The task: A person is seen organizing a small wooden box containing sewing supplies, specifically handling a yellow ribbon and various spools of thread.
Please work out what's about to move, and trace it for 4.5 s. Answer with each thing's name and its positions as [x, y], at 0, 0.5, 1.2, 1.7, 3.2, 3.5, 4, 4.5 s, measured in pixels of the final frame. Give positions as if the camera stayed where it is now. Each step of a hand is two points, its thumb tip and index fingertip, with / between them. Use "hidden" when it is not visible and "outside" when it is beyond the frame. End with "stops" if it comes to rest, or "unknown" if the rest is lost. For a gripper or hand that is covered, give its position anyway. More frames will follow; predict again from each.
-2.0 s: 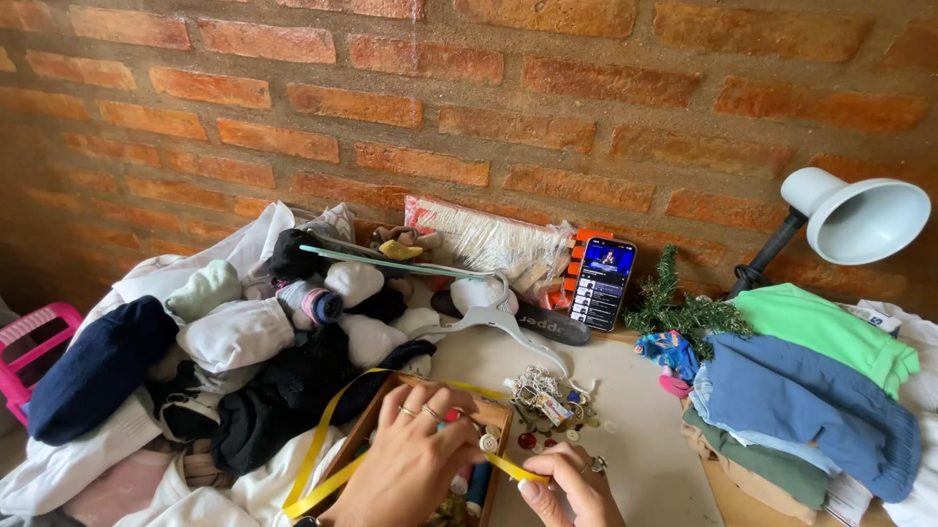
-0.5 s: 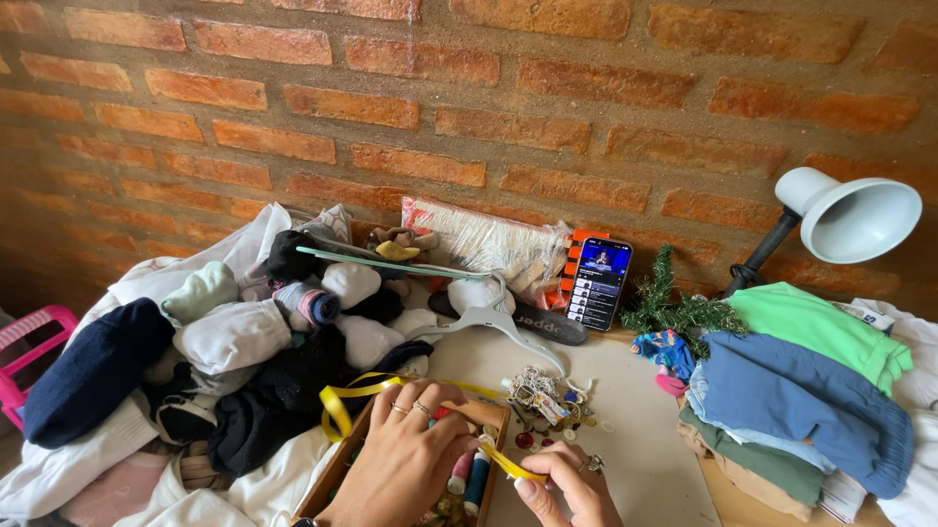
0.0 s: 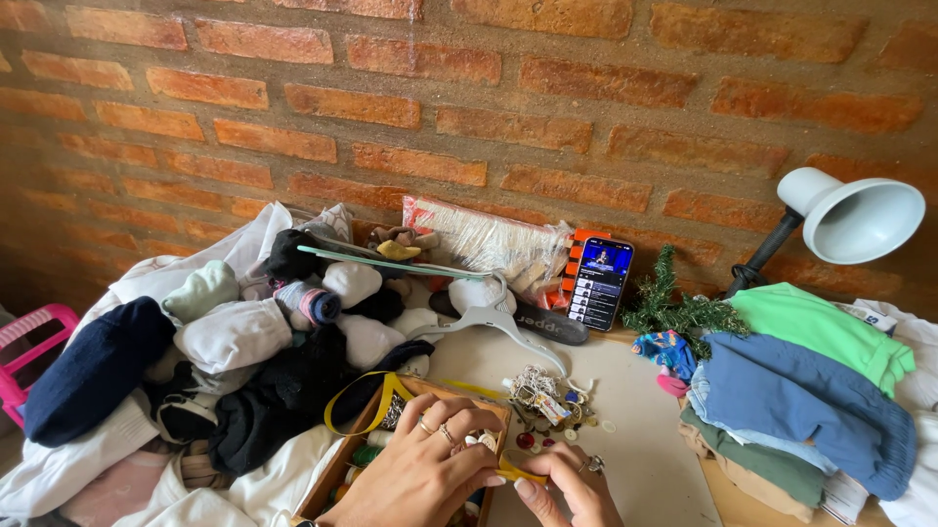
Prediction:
yellow ribbon: [516, 471] [516, 471] [512, 467] [508, 458] [502, 462] stops
left hand: [501, 476]/[495, 453] [499, 473]/[491, 450] [491, 452]/[475, 440] [482, 459]/[494, 445] [470, 450]/[462, 435] [467, 451]/[484, 432] [462, 436]/[458, 413] [454, 426]/[444, 407]

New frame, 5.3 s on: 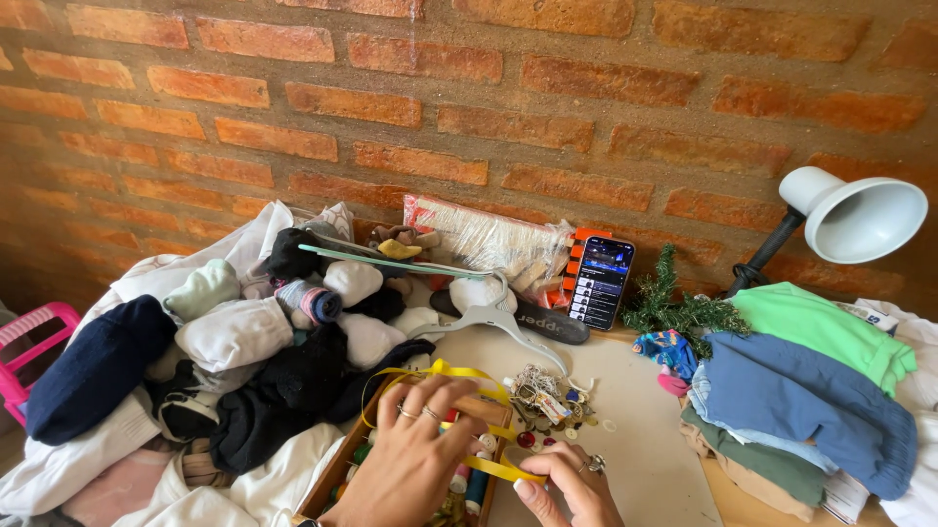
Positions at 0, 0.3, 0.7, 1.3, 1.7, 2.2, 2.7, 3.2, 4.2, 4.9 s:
left hand: [480, 444]/[480, 432] [488, 454]/[481, 445] [497, 467]/[492, 453] [497, 463]/[495, 447] [492, 463]/[488, 450] [476, 443]/[468, 433] [492, 455]/[481, 443] [495, 455]/[479, 445] [480, 439]/[472, 435] [473, 435]/[465, 426]

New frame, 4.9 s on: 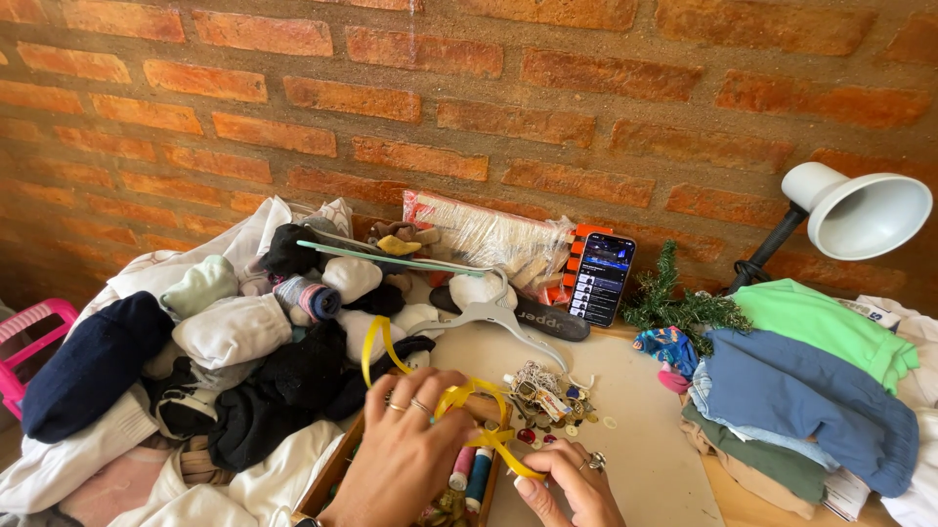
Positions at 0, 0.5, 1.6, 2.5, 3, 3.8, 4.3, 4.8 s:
left hand: [474, 433]/[466, 425] [489, 459]/[492, 451] [499, 466]/[493, 448] [453, 406]/[441, 405] [454, 411]/[442, 405] [490, 445]/[485, 423] [468, 429]/[482, 409] [469, 420]/[457, 401]

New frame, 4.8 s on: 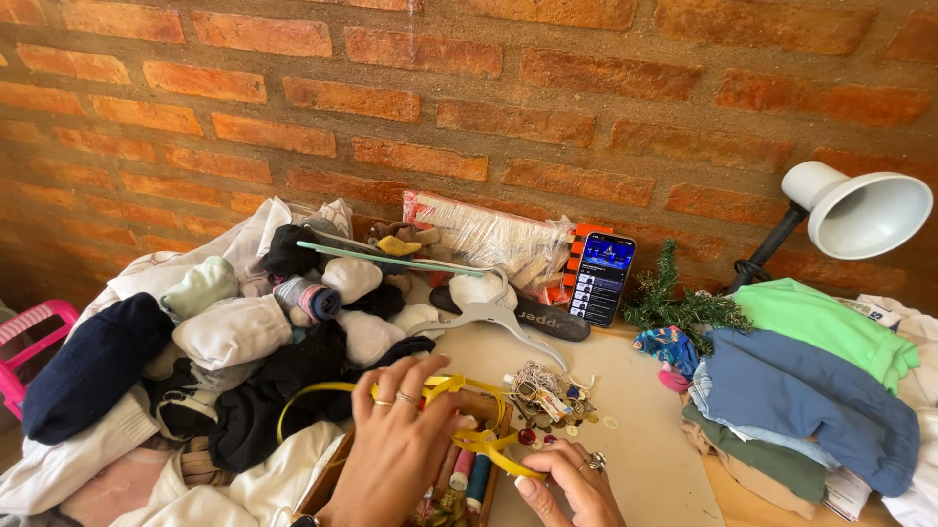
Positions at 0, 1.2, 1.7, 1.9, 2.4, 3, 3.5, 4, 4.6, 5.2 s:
yellow ribbon: [495, 452] [503, 457] [512, 450] [516, 402] [526, 316] [525, 330] [514, 341] [506, 355] [504, 350] [518, 325]
left hand: [469, 421]/[457, 402] [504, 477]/[501, 458] [506, 460]/[503, 442] [511, 410]/[506, 394] [505, 331]/[508, 311] [504, 344]/[513, 319] [497, 369]/[503, 301] [484, 352]/[498, 338] [490, 354]/[492, 333] [504, 339]/[504, 325]
right hand: [524, 476]/[523, 472] [533, 474]/[521, 471] [525, 460]/[529, 444] [530, 410]/[535, 398] [556, 340]/[548, 332] [541, 347]/[554, 353] [525, 355]/[529, 353] [510, 371]/[525, 367] [516, 365]/[525, 348] [524, 346]/[529, 345]

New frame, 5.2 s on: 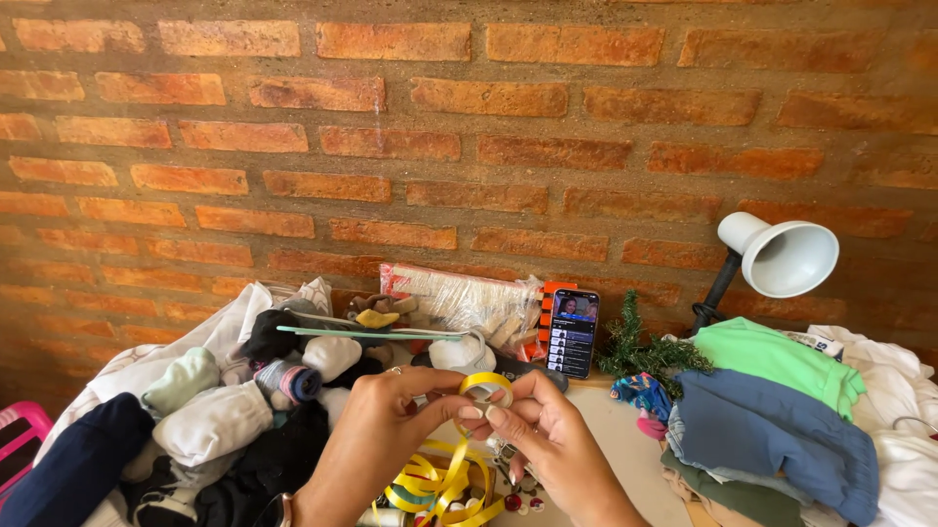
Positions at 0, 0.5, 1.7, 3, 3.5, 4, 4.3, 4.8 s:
yellow ribbon: [484, 389] [466, 435] [469, 407] [471, 408] [471, 418] [478, 403] [473, 416] [473, 401]
left hand: [470, 405]/[470, 391] [454, 444]/[452, 431] [454, 415]/[453, 406] [457, 421]/[457, 394] [456, 423]/[461, 404] [463, 412]/[464, 395] [449, 419]/[463, 400] [458, 412]/[456, 393]
right hand: [491, 409]/[497, 407] [468, 443]/[479, 427] [478, 431]/[480, 403] [485, 423]/[487, 410] [480, 430]/[483, 406] [481, 428]/[480, 418] [478, 432]/[484, 414] [476, 433]/[488, 393]

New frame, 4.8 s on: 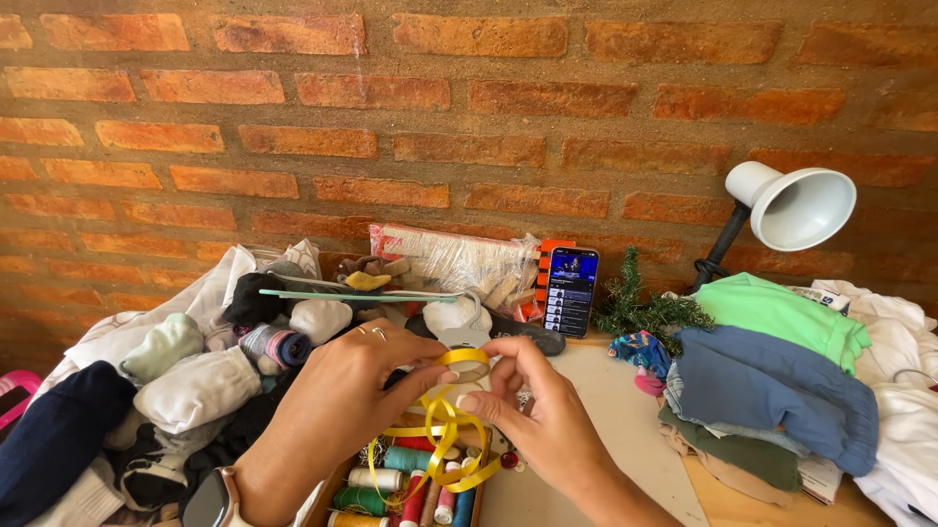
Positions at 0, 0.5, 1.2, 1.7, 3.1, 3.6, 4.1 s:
right hand: [466, 397]/[479, 355] [472, 387]/[475, 382] [472, 388]/[478, 377] [462, 404]/[468, 373] [476, 386]/[482, 356] [477, 382]/[480, 374] [479, 383]/[480, 370]

